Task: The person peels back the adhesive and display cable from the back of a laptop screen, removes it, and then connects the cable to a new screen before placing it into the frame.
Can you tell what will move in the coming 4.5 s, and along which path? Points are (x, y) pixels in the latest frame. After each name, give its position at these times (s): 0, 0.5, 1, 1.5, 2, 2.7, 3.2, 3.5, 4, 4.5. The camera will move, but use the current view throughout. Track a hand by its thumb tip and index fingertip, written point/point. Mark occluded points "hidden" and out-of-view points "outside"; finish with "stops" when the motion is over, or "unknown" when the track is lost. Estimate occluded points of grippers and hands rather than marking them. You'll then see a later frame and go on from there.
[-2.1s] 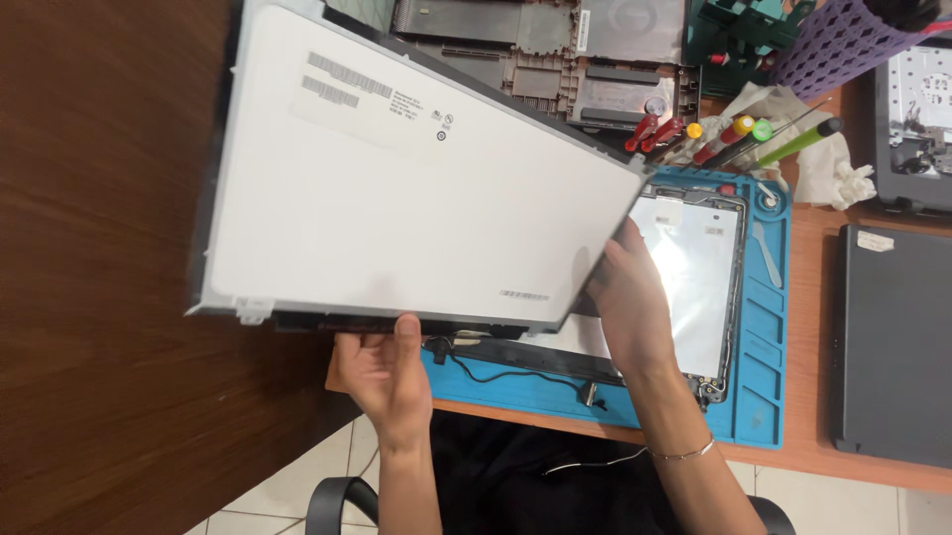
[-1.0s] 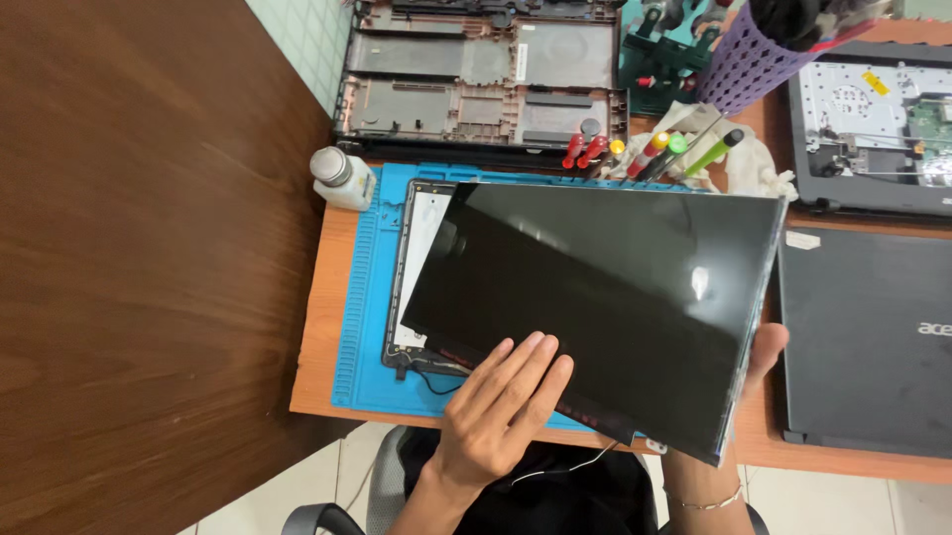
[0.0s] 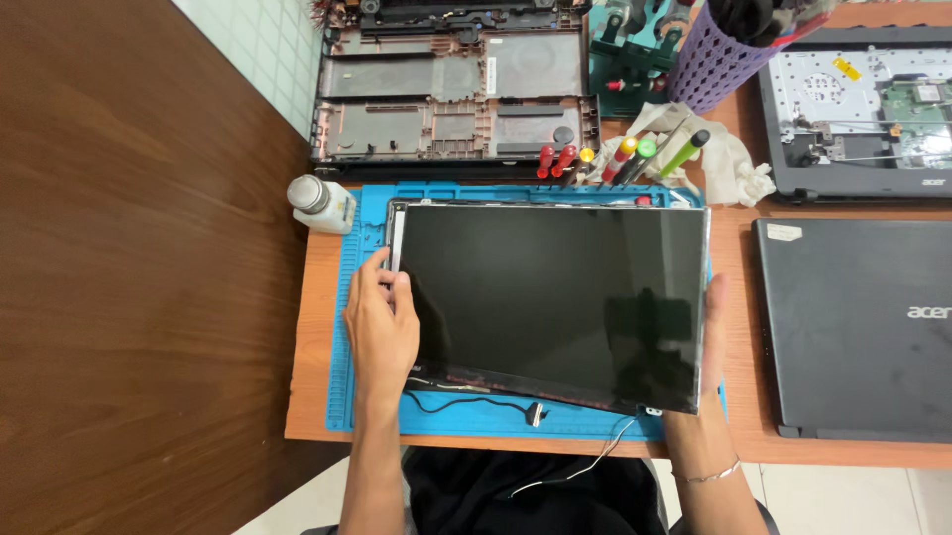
laptop LCD screen panel: (550, 305) (539, 298) (530, 297) (528, 296) (527, 299) (523, 289) (525, 288) stops
left hand: (404, 275)/(387, 250) (408, 274)/(391, 250) (408, 279)/(395, 255) (412, 280)/(399, 256) (413, 283)/(393, 257) (422, 281)/(404, 257) (436, 300)/(421, 271) (442, 305)/(425, 275) (438, 303)/(423, 273) (418, 307)/(416, 278)
right hand: (725, 282)/(657, 264) (709, 271)/(669, 275) (661, 279)/(669, 266) (660, 281)/(670, 273) (663, 281)/(666, 267) (653, 272)/(664, 252) (649, 272)/(662, 248) (653, 270)/(661, 248) (652, 273)/(656, 247) (599, 308)/(610, 268)

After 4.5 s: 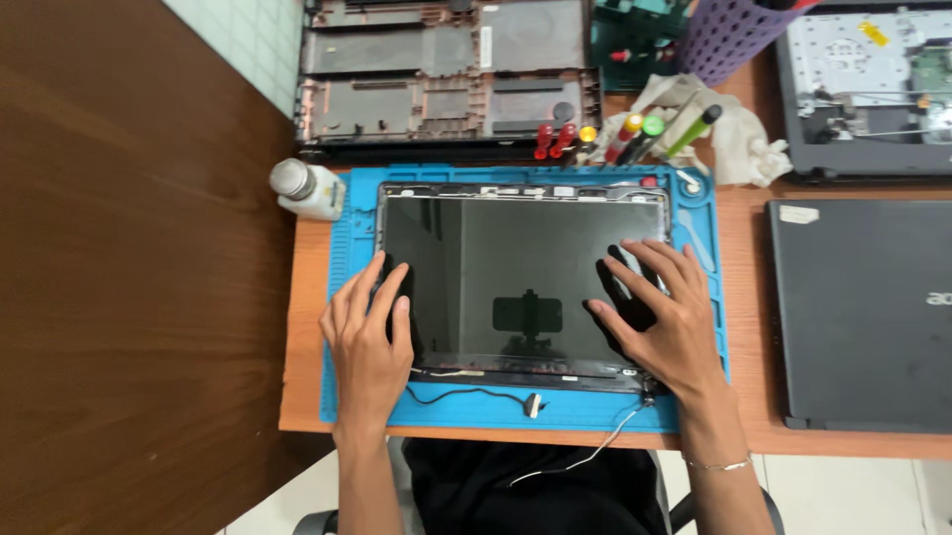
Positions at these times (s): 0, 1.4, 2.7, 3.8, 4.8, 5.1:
laptop LCD screen panel: (524, 285) (508, 273) stops
left hand: (406, 300)/(403, 268) (407, 396)/(403, 373) (392, 402)/(384, 375) (418, 406)/(409, 381) (401, 404)/(388, 379) (401, 401)/(390, 377)
right hand: (596, 303)/(609, 261) (471, 393)/(452, 374) (482, 403)/(439, 376) (471, 405)/(427, 377) stops

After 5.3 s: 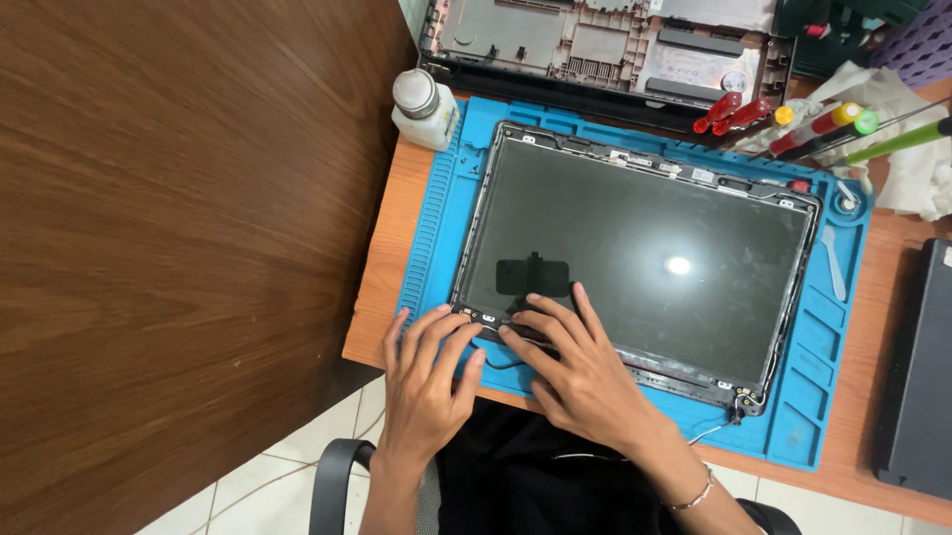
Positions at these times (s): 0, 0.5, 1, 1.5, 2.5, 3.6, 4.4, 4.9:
black display cable with connector: (513, 366) (513, 366) (513, 366) (509, 369) hidden (525, 405) (511, 391) (521, 390)
left hand: (479, 352)/(474, 327) (467, 350)/(474, 325) (457, 353)/(457, 337) (488, 377)/(483, 358) (467, 350)/(472, 333) (480, 356)/(484, 351) (443, 360)/(462, 340) (438, 349)/(452, 329)
right hand: (537, 383)/(503, 331) (535, 378)/(493, 331) (532, 373)/(489, 330) (533, 376)/(488, 334) (529, 369)/(485, 325) (530, 359)/(490, 332) (529, 360)/(491, 340) (537, 370)/(505, 349)

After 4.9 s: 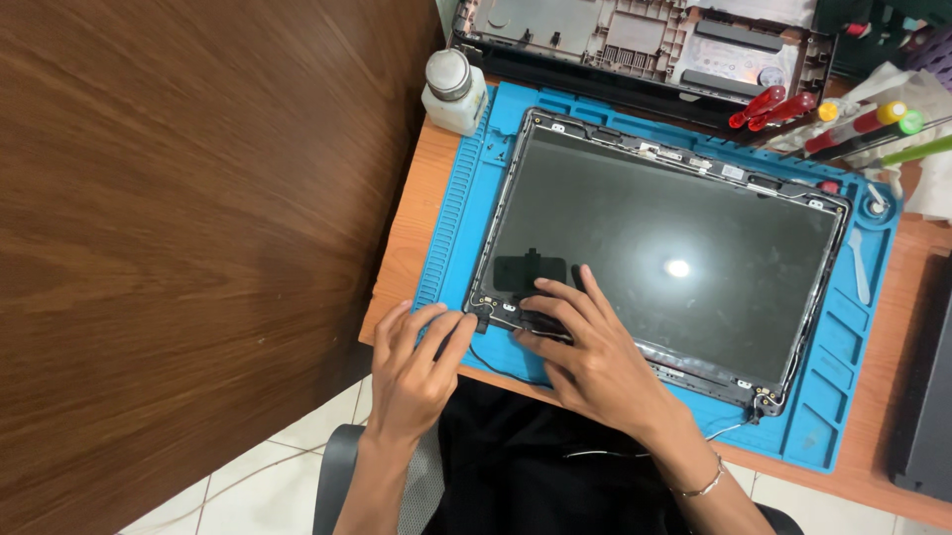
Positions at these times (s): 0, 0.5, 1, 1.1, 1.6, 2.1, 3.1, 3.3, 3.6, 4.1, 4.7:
left hand: (450, 336)/(466, 316) (453, 335)/(467, 319) (474, 338)/(477, 323) (482, 346)/(490, 325) (493, 359)/(509, 328) (494, 365)/(512, 325) (505, 367)/(522, 335) (504, 366)/(520, 336) (476, 349)/(471, 333) (469, 347)/(461, 334) (475, 353)/(470, 337)
right hand: (549, 361)/(518, 338) (571, 370)/(537, 343) (571, 372)/(537, 341) (571, 372)/(537, 341) (571, 372)/(537, 340) (572, 375)/(541, 337) (583, 377)/(552, 345) (581, 375)/(549, 345) (570, 371)/(536, 337) (534, 364)/(494, 324) (535, 361)/(490, 321)

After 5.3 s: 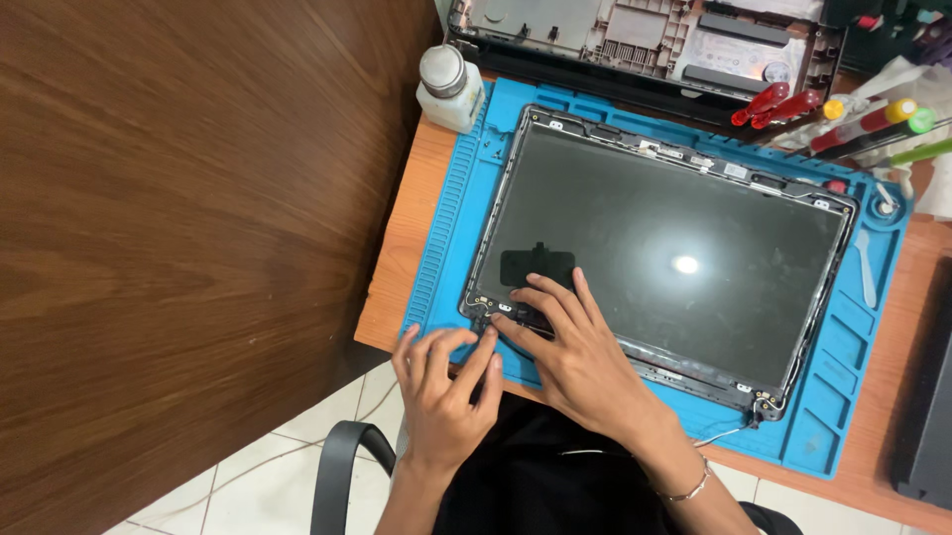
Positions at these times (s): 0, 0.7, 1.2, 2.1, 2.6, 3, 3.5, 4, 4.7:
black display cable with connector: (522, 354) (561, 377) stops
left hand: (494, 358)/(491, 333) (473, 348)/(475, 315) (494, 297)/(481, 265) (519, 276)/(505, 250) (675, 352)/(682, 330) (733, 401)/(747, 385) (768, 380)/(754, 386) (863, 395)/(847, 388) outside
right hand: (531, 362)/(498, 316) (568, 372)/(548, 336) (815, 355)/(855, 323) (858, 411)/(884, 356) (809, 444)/(833, 413) (812, 450)/(839, 424) (911, 461)/(894, 462) outside outside

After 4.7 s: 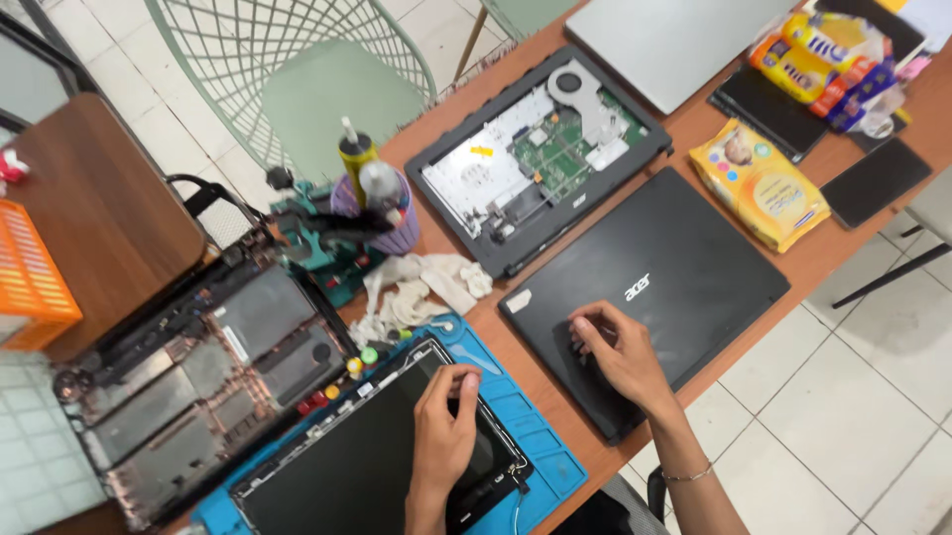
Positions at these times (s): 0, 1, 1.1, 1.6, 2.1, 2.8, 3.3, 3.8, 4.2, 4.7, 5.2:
thin metal hinge bracket: (521, 193) (521, 193) (521, 193) (538, 236) (552, 240) (455, 457) (437, 513) (402, 520) (373, 533) outside (362, 534)
left hand: (471, 373)/(475, 371) (467, 242)/(455, 222) (469, 243)/(461, 228) (462, 235)/(462, 226) (472, 251)/(461, 233) outside outside outside outside outside outside
right hand: (577, 318)/(571, 318) (632, 159)/(639, 143) (630, 164)/(634, 153) (624, 157)/(614, 155) (635, 136)/(631, 131) (496, 367)/(492, 358) (466, 470)/(454, 440) (418, 515)/(390, 485) (361, 530)/(327, 513) outside/(293, 526) outside

